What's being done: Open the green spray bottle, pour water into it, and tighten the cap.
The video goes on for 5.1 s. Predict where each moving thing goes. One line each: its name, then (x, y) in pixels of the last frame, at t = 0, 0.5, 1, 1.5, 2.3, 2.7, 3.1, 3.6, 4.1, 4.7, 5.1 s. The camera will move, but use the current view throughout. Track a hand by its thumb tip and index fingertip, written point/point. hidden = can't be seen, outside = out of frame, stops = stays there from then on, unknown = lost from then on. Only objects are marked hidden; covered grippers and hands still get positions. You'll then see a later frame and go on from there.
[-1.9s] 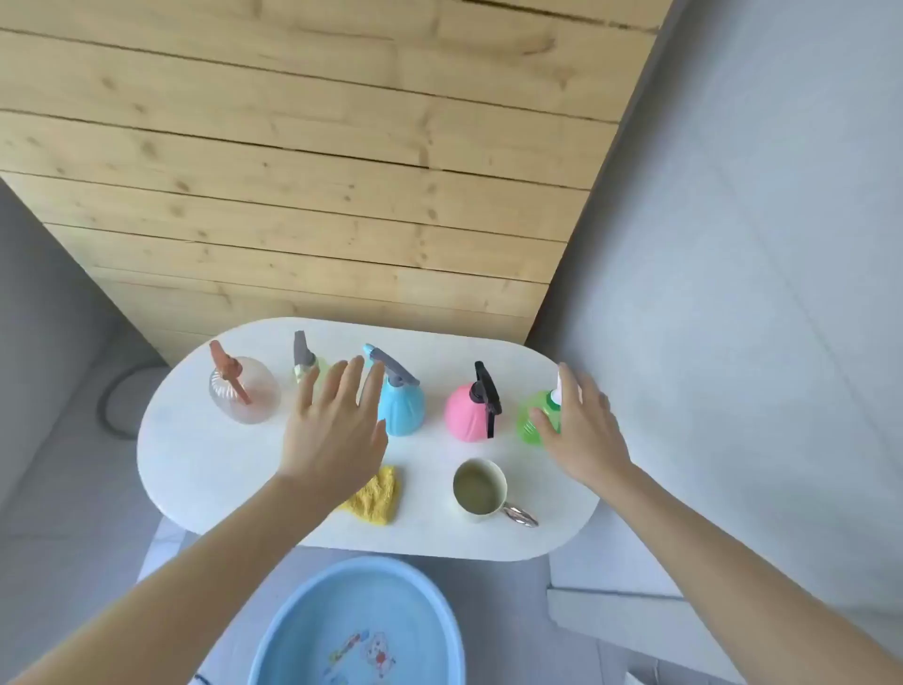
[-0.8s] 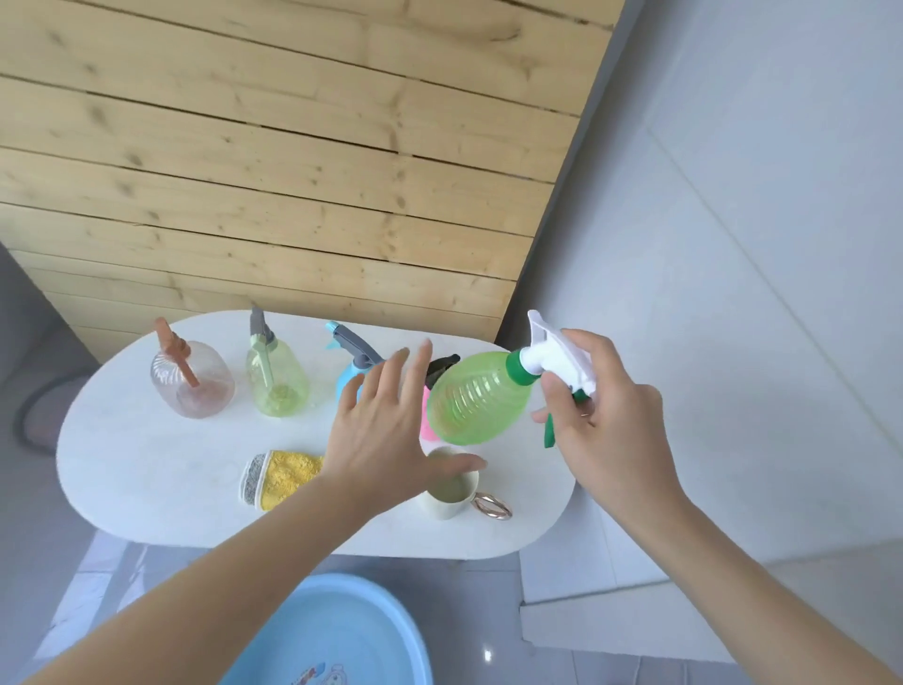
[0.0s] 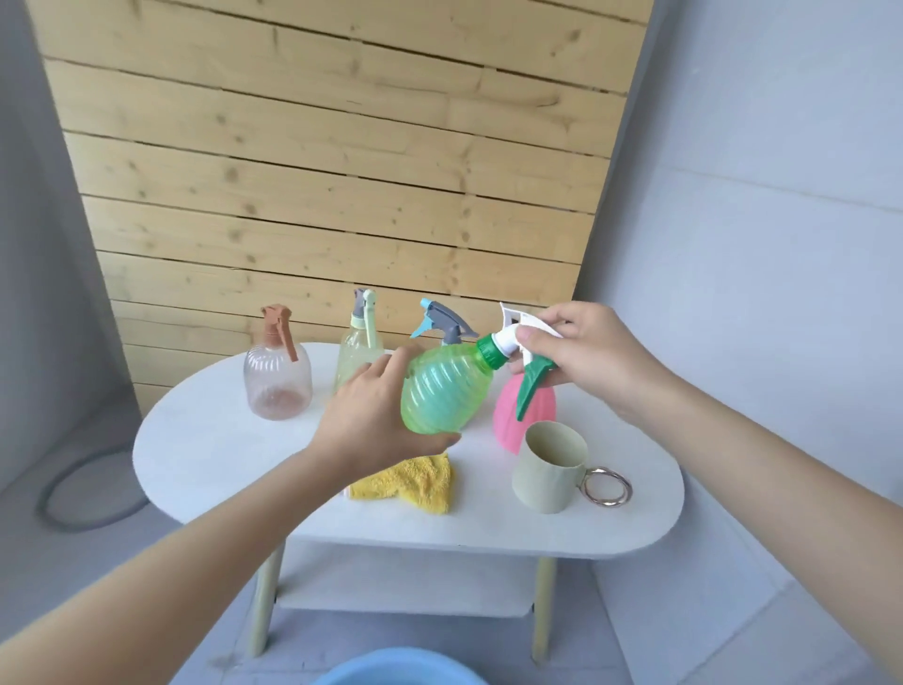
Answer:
green ribbed bottle: (444, 387) (324, 498) hidden outside outside outside outside outside (309, 633) (307, 625) (304, 664)
white and green spray head: (523, 342) (543, 399) (320, 672) (437, 669) outside (615, 649) (658, 684) (585, 606) (482, 503) (482, 504) (485, 494)
left hand: (460, 441)/(432, 350) (349, 617)/(307, 386) outside outside outside outside/(246, 680) outside outside/(266, 661) outside/(282, 605) (346, 679)/(285, 597) outside/(305, 610)
right hand: (518, 336)/(516, 341) (596, 395)/(549, 359) unknown

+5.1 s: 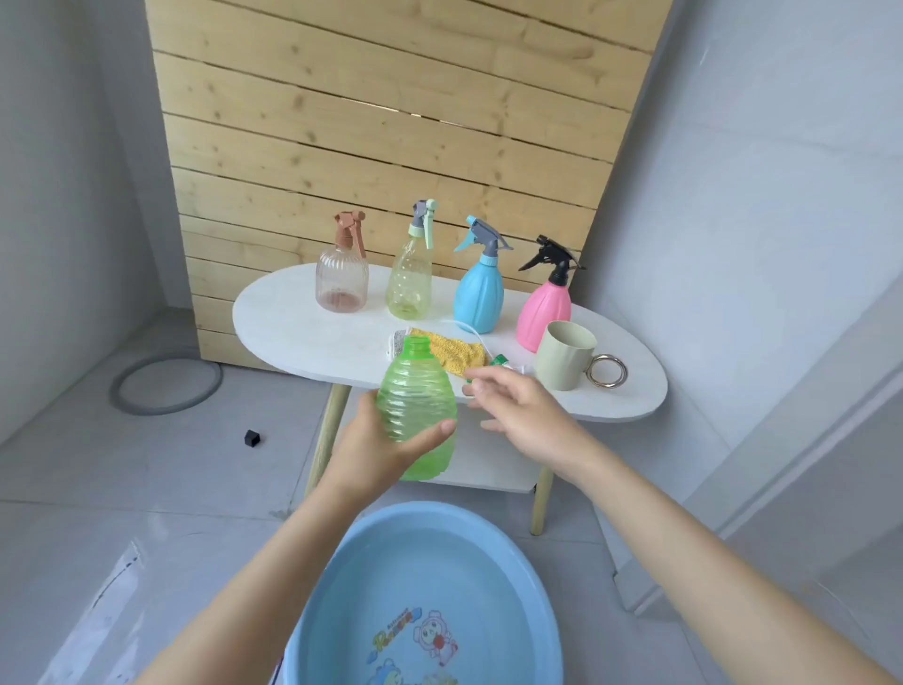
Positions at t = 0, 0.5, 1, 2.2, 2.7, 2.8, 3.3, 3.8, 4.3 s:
green ribbed bottle: (418, 404) (479, 415) (461, 491) (470, 614) (470, 620) (467, 618) (459, 602) (462, 610) (461, 611)
left hand: (462, 422)/(406, 393) (426, 370)/(457, 410) (347, 508)/(340, 499) (327, 564)/(318, 549) (325, 565)/(314, 556) stops
right hand: (470, 381)/(459, 369) (458, 443)/(493, 380) (443, 514)/(468, 480) (451, 631)/(488, 583) (449, 639)/(490, 594) (448, 635)/(489, 591) (439, 621)/(479, 577) (441, 628)/(482, 583) (442, 630)/(481, 584)

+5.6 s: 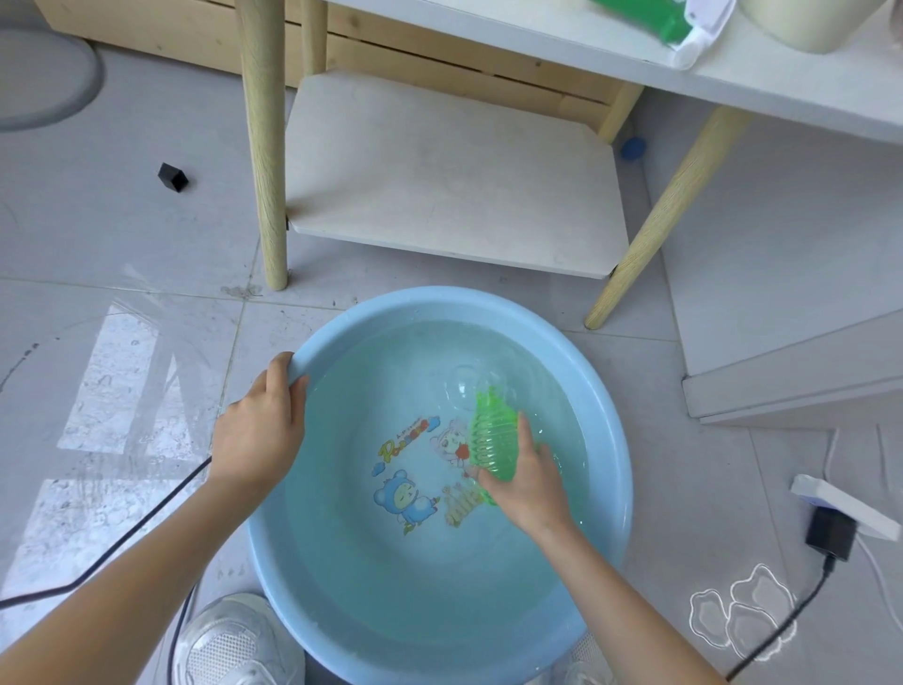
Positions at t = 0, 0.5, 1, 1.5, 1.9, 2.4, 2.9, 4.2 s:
green ribbed bottle: (494, 435) (494, 437) (494, 438) (495, 440) (495, 442) (503, 439) (528, 441) (567, 61)
left hand: (296, 379)/(281, 364) (295, 378)/(280, 364) (296, 378)/(281, 363) (296, 379)/(281, 364) (296, 377)/(281, 363) (297, 378)/(282, 362) (297, 377)/(282, 363) (620, 285)/outside
right hand: (469, 463)/(525, 405) (468, 463)/(524, 406) (469, 463)/(524, 405) (468, 467)/(523, 409) (468, 467)/(523, 410) (465, 463)/(520, 417) (495, 462)/(543, 415) (477, 200)/(607, 9)

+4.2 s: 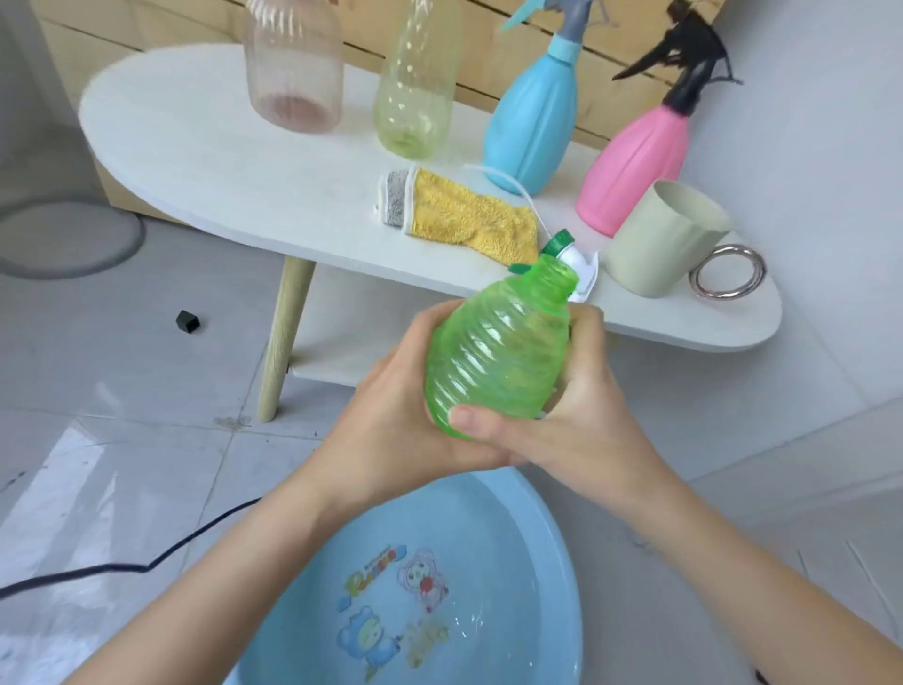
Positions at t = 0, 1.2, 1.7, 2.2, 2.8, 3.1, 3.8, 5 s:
green ribbed bottle: (497, 347) (509, 307) (524, 333) (383, 503) (311, 528) (327, 540) (336, 558) (337, 559)
cream mug with metal ring handle: (665, 237) (622, 243) (645, 235) (529, 440) (483, 511) (489, 532) (467, 520) (487, 541)
left hand: (530, 463)/(489, 310) (576, 396)/(478, 274) (589, 434)/(493, 293) (450, 640)/(366, 436) (334, 596)/(297, 493) (348, 596)/(312, 497) (343, 599)/(317, 519) (346, 598)/(314, 520)
right hand: (451, 421)/(516, 318) (729, 265)/(728, 275) (863, 287)/(861, 300) (659, 445)/(677, 508) (496, 541)/(506, 573) (492, 554)/(502, 583) (477, 556)/(491, 587) (515, 564)/(514, 612)

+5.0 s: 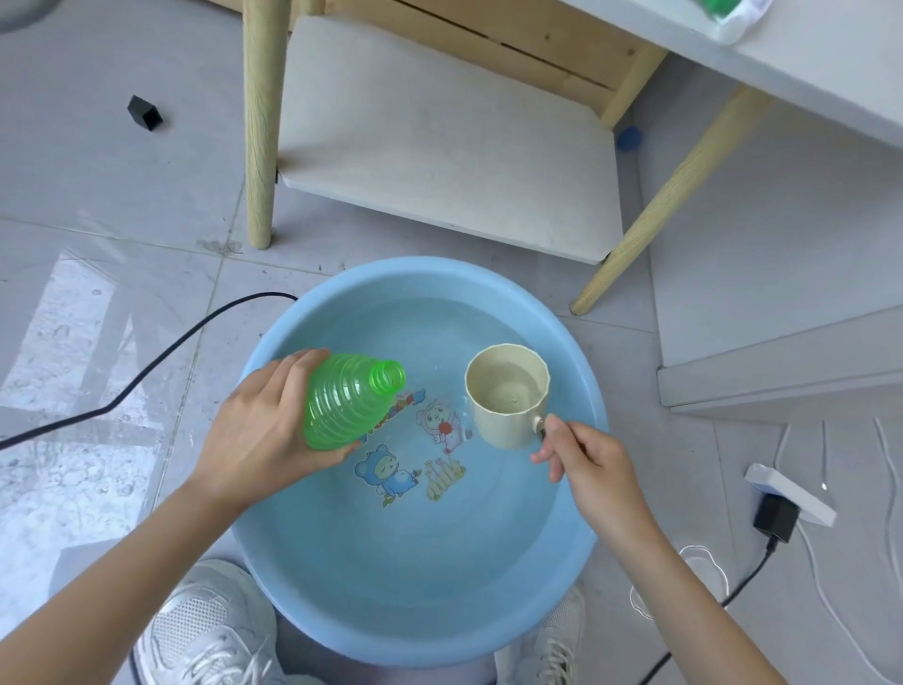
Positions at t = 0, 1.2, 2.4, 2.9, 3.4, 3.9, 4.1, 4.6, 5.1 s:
cream mug with metal ring handle: (508, 394) (431, 357) (429, 354) (431, 354) (435, 360) (436, 358) (436, 355) (433, 351) (428, 342)
right hand: (550, 416)/(544, 462) (488, 392)/(556, 426) (480, 390)/(542, 427) (481, 390)/(542, 424) (487, 400)/(543, 431) (487, 392)/(540, 422) (486, 389)/(541, 418) (487, 387)/(537, 420) (484, 367)/(531, 413)

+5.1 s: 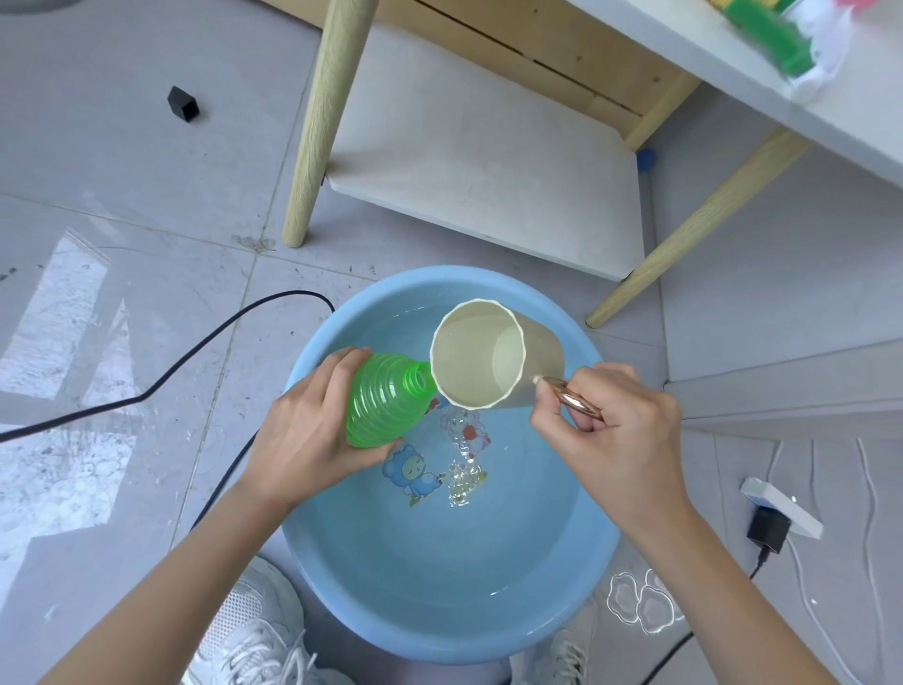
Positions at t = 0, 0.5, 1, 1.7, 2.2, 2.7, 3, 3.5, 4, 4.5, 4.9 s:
right hand: (547, 381)/(594, 427) (550, 379)/(595, 427) (553, 371)/(596, 418) (549, 362)/(591, 409) (548, 361)/(587, 407) (543, 360)/(582, 403) (541, 360)/(579, 399) (542, 357)/(567, 402) stops

